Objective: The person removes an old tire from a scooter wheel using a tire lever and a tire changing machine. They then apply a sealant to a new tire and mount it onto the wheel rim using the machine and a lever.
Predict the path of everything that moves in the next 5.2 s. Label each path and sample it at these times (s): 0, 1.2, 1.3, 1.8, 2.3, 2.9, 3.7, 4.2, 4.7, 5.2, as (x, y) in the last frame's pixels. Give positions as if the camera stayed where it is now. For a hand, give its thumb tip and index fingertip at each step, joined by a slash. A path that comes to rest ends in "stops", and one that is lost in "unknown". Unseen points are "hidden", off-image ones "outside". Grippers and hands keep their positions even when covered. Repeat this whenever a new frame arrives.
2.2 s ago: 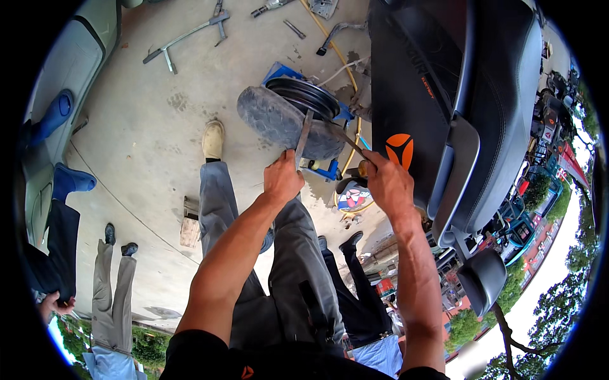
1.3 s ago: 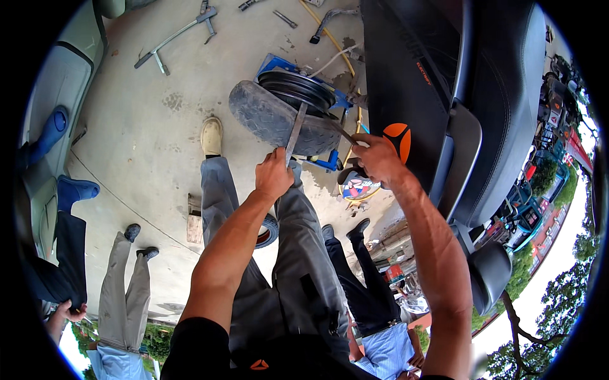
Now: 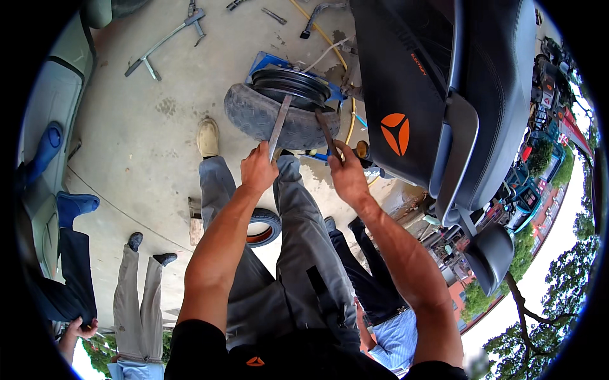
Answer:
worn gray scooter tire: (280, 119) (280, 119) (280, 119) (280, 129) (279, 129) (279, 129) (280, 161) (295, 175) (268, 211) (229, 202)
shiny flat tire lever: (279, 127) (243, 99) (247, 93) (247, 121) (242, 169) (183, 132) (188, 121) stops
dark flat tire lever: (328, 138) (302, 142) (303, 142) (296, 140) (268, 178) (183, 130) (191, 129) stops
left hand: (271, 160)/(266, 147) (236, 114)/(241, 104) (236, 109)/(240, 101) (250, 142)/(246, 122) (249, 185)/(246, 187) (179, 152)/(175, 149) (246, 205)/(247, 157) (283, 206)/(282, 182) (270, 266)/(252, 233) (216, 250)/(199, 224)
right hand: (331, 157)/(336, 143) (297, 171)/(311, 154) (299, 171)/(312, 154) (293, 177)/(306, 159) (274, 217)/(282, 204) (279, 157)/(273, 153) (281, 181)/(282, 175) (309, 223)/(304, 200) (315, 234)/(299, 219) (269, 224)/(247, 211)

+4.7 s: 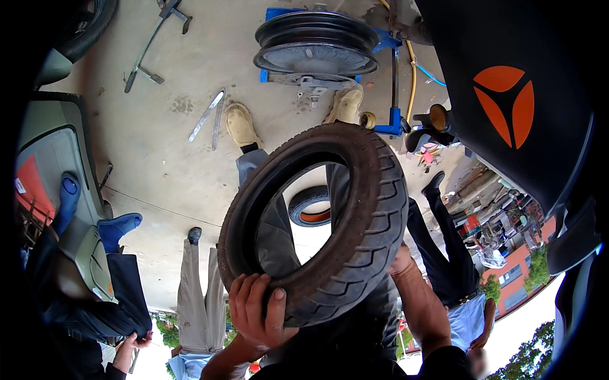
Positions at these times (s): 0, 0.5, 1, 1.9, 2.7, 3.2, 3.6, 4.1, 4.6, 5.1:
worn gray scooter tire: (314, 223) (257, 223) (196, 220) (241, 192) (338, 273) (428, 254) (479, 227) (527, 206) (557, 215) (574, 227)
left hand: (311, 314)/(278, 286) (245, 289)/(211, 274) (189, 267)/(155, 247) (214, 214)/(182, 207) (336, 307)/(301, 280) (453, 292)/(439, 267) (500, 238)/(497, 226) (527, 157)/(521, 153) (586, 134)/(584, 126) (582, 137)/(580, 126)
right hand: (380, 246)/(359, 220) (313, 249)/(286, 226) (297, 256)/(285, 240) (326, 263)/(322, 251) (387, 300)/(392, 287) (454, 287)/(438, 275) (505, 248)/(491, 246) (546, 231)/(540, 222) (569, 234)/(562, 230) (581, 232)/(581, 239)

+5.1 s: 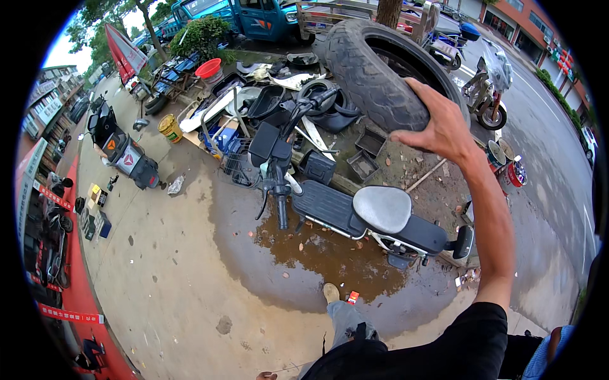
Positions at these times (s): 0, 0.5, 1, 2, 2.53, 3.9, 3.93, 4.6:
worn gray scooter tire: (395, 78) (313, 78) (313, 78) hidden hidden hidden hidden hidden
left hand: (275, 374)/(270, 369) (259, 343)/(255, 340) (236, 307)/(235, 304) (341, 339)/(342, 333) (424, 360)/(424, 356) outside outside outside
right hand: (396, 135)/(407, 77) (360, 97)/(363, 83) (435, 293)/(445, 286) outside outside outside outside outside

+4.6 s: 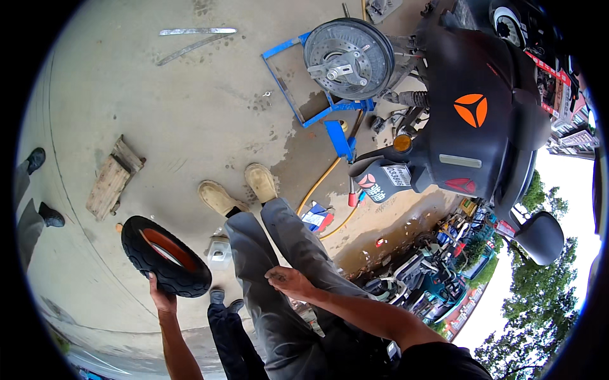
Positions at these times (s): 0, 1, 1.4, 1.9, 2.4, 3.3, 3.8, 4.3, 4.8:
new black tire with orange lining: (167, 256) (202, 157) (239, 90) (250, 93) (252, 135) (269, 174) (271, 188) (274, 194) (281, 197)
wooden-handled brush: (217, 254) (217, 254) (217, 254) (217, 254) (217, 254) (217, 254) (214, 253) (213, 266) (271, 187)
left hand: (148, 275)/(158, 263) (200, 198)/(209, 170) (299, 126)/(246, 116) (283, 201)/(244, 123) (222, 161)/(294, 110) (277, 163)/(299, 137) (281, 184)/(301, 149) (285, 189)/(308, 157) (295, 193)/(315, 161)
right hand: (268, 280)/(266, 278) (290, 225)/(285, 207) (323, 190)/(318, 167) (342, 161)/(303, 146) (305, 192)/(282, 156) (210, 256)/(207, 260) (213, 257)/(208, 254) (212, 269)/(208, 263) (264, 192)/(264, 182)

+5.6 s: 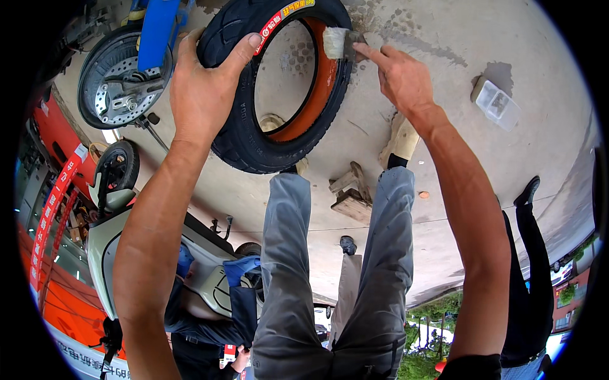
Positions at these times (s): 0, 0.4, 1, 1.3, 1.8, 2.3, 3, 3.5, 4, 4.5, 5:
new black tire with orange lining: (276, 78) (274, 82) (276, 85) (281, 80) (311, 145) (297, 150) (292, 151) (290, 150) (291, 150) (294, 150) (297, 150)
wooden-handled brush: (350, 46) (329, 128) (342, 84) (323, 141) (360, 112) (275, 152) (347, 106) (359, 160) (264, 138) (305, 186) (370, 128)
left hand: (260, 42)/(201, 33) (258, 50)/(199, 40) (256, 59)/(201, 46) (275, 69)/(214, 48) (339, 228)/(357, 212) (314, 222)/(332, 211) (299, 229)/(314, 222) (297, 231)/(313, 224) (302, 233)/(317, 223) stops
right hand: (385, 72)/(359, 50) (350, 146)/(340, 126) (363, 116)/(354, 96) (352, 154)/(346, 134) (381, 120)/(375, 123) (296, 160)/(294, 166) (387, 113)/(360, 105) (391, 165)/(372, 156) (289, 154)/(286, 146) (343, 204)/(334, 188) (397, 138)/(382, 129)

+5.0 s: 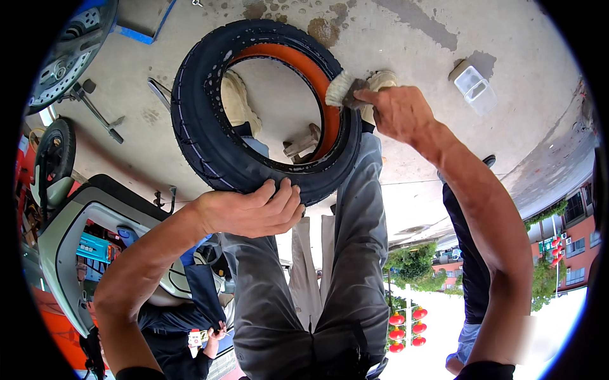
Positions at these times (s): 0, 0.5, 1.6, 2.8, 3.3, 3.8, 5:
new black tire with orange lining: (266, 114) (275, 112) (294, 90) (71, 217) (60, 166) (74, 122) (131, 78)
wooden-handled brush: (354, 93) (371, 153) (477, 101) stops
left hand: (281, 215)/(298, 201) (286, 212)/(306, 199) (245, 159)/(220, 91) (101, 250)/(71, 228) (71, 217)/(53, 192) unknown
right hand: (381, 107)/(363, 94) (404, 173)/(387, 151) (439, 152)/(442, 140) (219, 167)/(234, 139) (224, 88)/(230, 87) (200, 112)/(176, 118) (263, 85)/(241, 88)

